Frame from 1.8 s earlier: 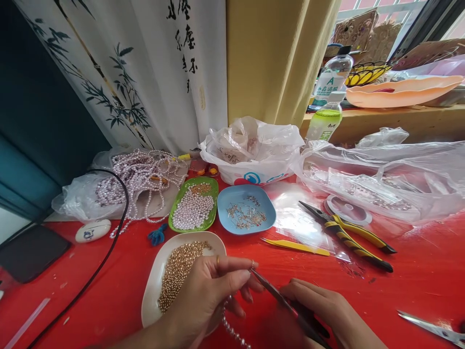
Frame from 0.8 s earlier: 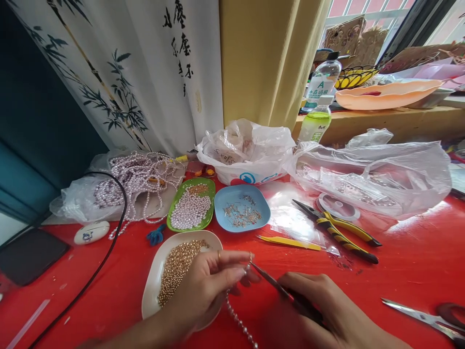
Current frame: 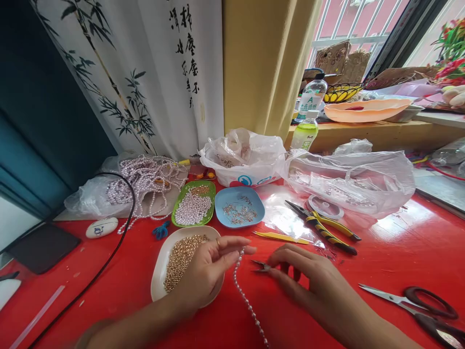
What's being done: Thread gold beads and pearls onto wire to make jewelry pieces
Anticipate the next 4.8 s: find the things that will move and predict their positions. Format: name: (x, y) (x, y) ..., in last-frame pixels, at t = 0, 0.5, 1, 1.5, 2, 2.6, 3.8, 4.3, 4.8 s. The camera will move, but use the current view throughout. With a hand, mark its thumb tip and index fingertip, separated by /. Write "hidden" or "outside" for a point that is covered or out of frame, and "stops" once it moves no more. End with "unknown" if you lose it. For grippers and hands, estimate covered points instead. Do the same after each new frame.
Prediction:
short pearl strand on wire: (244, 296) (252, 302) (249, 309) (256, 298) (257, 297) (256, 294) (254, 286) (253, 288) (258, 289)
yellow and black long-nose pliers: (315, 220) (315, 220) (315, 220) (315, 220) (315, 220) (320, 214) (281, 261) (271, 263) (271, 262)
left hand: (246, 252)/(250, 244) (247, 263)/(253, 251) (251, 279)/(259, 271) (249, 263)/(249, 255) (250, 256)/(243, 246) (247, 251)/(240, 246) (244, 254)/(239, 241) (251, 257)/(244, 248) (250, 268)/(249, 254)
right hand: (273, 266)/(265, 267) (246, 282)/(251, 291) (275, 301)/(275, 322) (289, 301)/(279, 262) (302, 259)/(300, 234) (321, 221)/(321, 226) (294, 279)/(274, 255) (283, 270)/(270, 259) (286, 267)/(268, 257)

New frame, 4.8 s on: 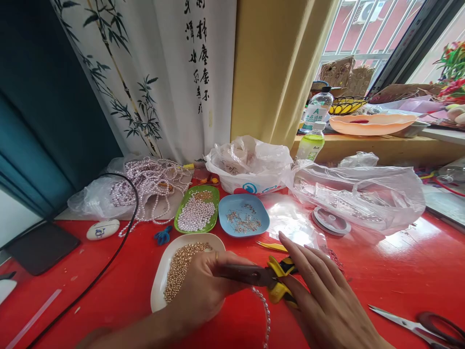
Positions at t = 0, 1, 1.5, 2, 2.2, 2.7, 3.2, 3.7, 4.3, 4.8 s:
short pearl strand on wire: (267, 308) (254, 306) (250, 306) (252, 303) (251, 305) (257, 300) (256, 299) (255, 303) (244, 308) (246, 311)
yellow and black long-nose pliers: (279, 278) (272, 284) (317, 229) (312, 232) stops
yellow tweezers: (274, 246) (274, 246) (274, 246) (274, 246) (277, 247) (282, 244) (260, 267) (257, 272) stops
left hand: (258, 284)/(257, 269) (255, 267)/(252, 258) (254, 270)/(252, 259) (246, 262)/(249, 255) (249, 265)/(250, 255) (248, 264)/(251, 255) (250, 264)/(257, 256) (252, 271)/(259, 261) (252, 276)/(255, 265) (252, 270)/(249, 269)
right hand: (293, 285)/(275, 272) (270, 292)/(268, 298) (311, 238)/(317, 238) (291, 262)/(286, 258) (281, 253)/(277, 247) (283, 242)/(274, 251) (258, 268)/(255, 289) (253, 275)/(260, 299) (257, 276)/(265, 303) (258, 274)/(265, 301)

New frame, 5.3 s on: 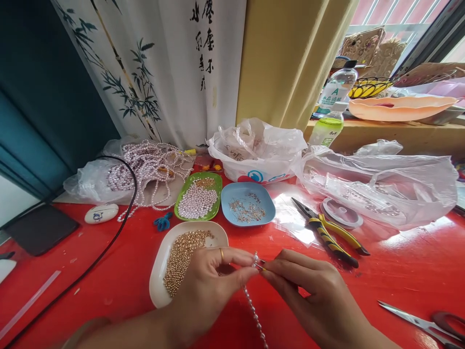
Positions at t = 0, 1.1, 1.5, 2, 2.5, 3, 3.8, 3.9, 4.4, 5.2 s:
short pearl strand on wire: (251, 304) (245, 313) (244, 316) (230, 295) (216, 306) (230, 284) (233, 223) (233, 223) (232, 224) (242, 301)
yellow tweezers: (264, 266) (286, 272) (286, 276) (301, 268) (316, 267) hidden hidden hidden (310, 252) (310, 252)
cream dish of gold beads: (187, 265) (187, 265) (187, 265) (187, 265) (187, 265) (189, 267) (191, 273) stops
left hand: (258, 267)/(260, 266) (261, 271)/(265, 272) (263, 276)/(265, 276) (256, 250)/(260, 259) (251, 249)/(256, 260) (240, 236)/(243, 240) (205, 202)/(209, 192) (203, 200)/(207, 191) (192, 192)/(200, 185) (245, 247)/(257, 260)
right hand: (267, 266)/(262, 285) (272, 266)/(261, 256) (269, 268)/(267, 278) (267, 249)/(274, 269) (278, 229)/(272, 237) (274, 251)/(263, 245) (267, 253)/(262, 248) (268, 254)/(265, 250) (273, 249)/(271, 255) (258, 250)/(243, 258)

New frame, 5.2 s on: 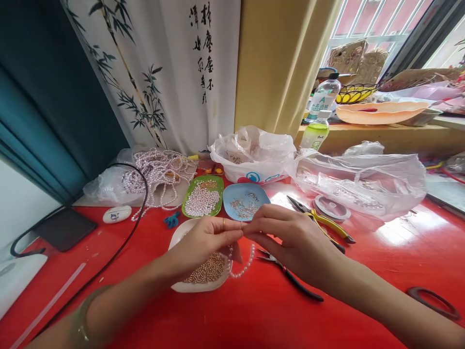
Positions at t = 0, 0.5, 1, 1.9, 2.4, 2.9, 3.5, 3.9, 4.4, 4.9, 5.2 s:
short pearl strand on wire: (243, 270) (220, 256) (217, 252) hidden hidden hidden hidden hidden hidden hidden hidden
left hand: (245, 232)/(254, 242) (237, 225)/(239, 229) (234, 217)/(234, 222) (242, 232)/(242, 236) (243, 234)/(243, 237) (246, 235)/(245, 238) (246, 234)/(246, 239) (243, 231)/(247, 235) (243, 230)/(248, 235) (245, 228)/(245, 243) (245, 228)/(250, 233)
right hand: (254, 232)/(243, 240) (256, 254)/(253, 260) (244, 279)/(243, 289) (255, 243)/(260, 243) (248, 249)/(256, 246) (253, 236)/(261, 235) (247, 243)/(249, 245) (252, 243)/(256, 250) (250, 243)/(253, 251) (251, 239)/(254, 248) (251, 239)/(253, 248)

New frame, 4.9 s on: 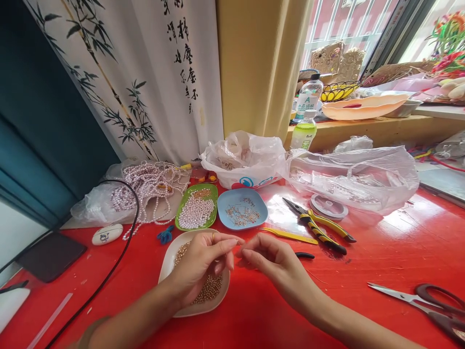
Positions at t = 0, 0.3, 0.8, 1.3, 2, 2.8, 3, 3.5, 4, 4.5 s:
left hand: (237, 238)/(238, 254) (237, 238)/(244, 242) (238, 241)/(244, 247) (239, 240)/(239, 240) (233, 251)/(241, 240) (235, 262)/(241, 264) (233, 259)/(238, 270) (233, 256)/(238, 261) stops
right hand: (243, 250)/(248, 260) (243, 250)/(248, 259) (245, 254)/(250, 263) (237, 261)/(241, 270) (242, 257)/(245, 266) (241, 263)/(243, 267) (242, 261)/(245, 267) (243, 263)/(250, 274) (242, 264)/(250, 273) (243, 258)/(251, 271)

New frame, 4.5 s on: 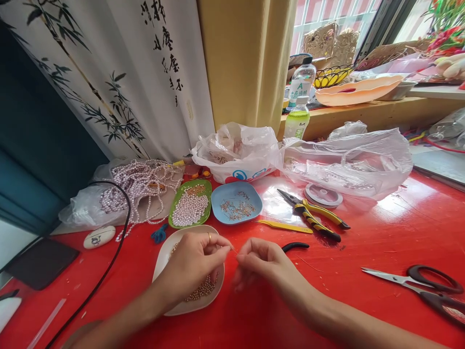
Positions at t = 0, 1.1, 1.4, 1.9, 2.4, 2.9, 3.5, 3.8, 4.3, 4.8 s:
short pearl strand on wire: hidden (194, 258) (195, 255) (230, 242) (230, 230) (228, 253) (212, 276) (210, 278) (210, 274) (214, 269)
left hand: (227, 250)/(233, 254) (169, 296)/(173, 295) (170, 280)/(175, 285) (226, 247)/(226, 250) (211, 231)/(215, 233) (211, 222)/(216, 218) (221, 241)/(223, 238) (222, 246)/(223, 242) stops
right hand: (235, 253)/(244, 265) (233, 246)/(240, 254) (238, 235)/(245, 245) (235, 250)/(245, 263) (240, 235)/(246, 243) (228, 264)/(239, 274) (230, 259)/(238, 271) (230, 260)/(238, 270) (230, 262)/(238, 276) (227, 259)/(237, 272)

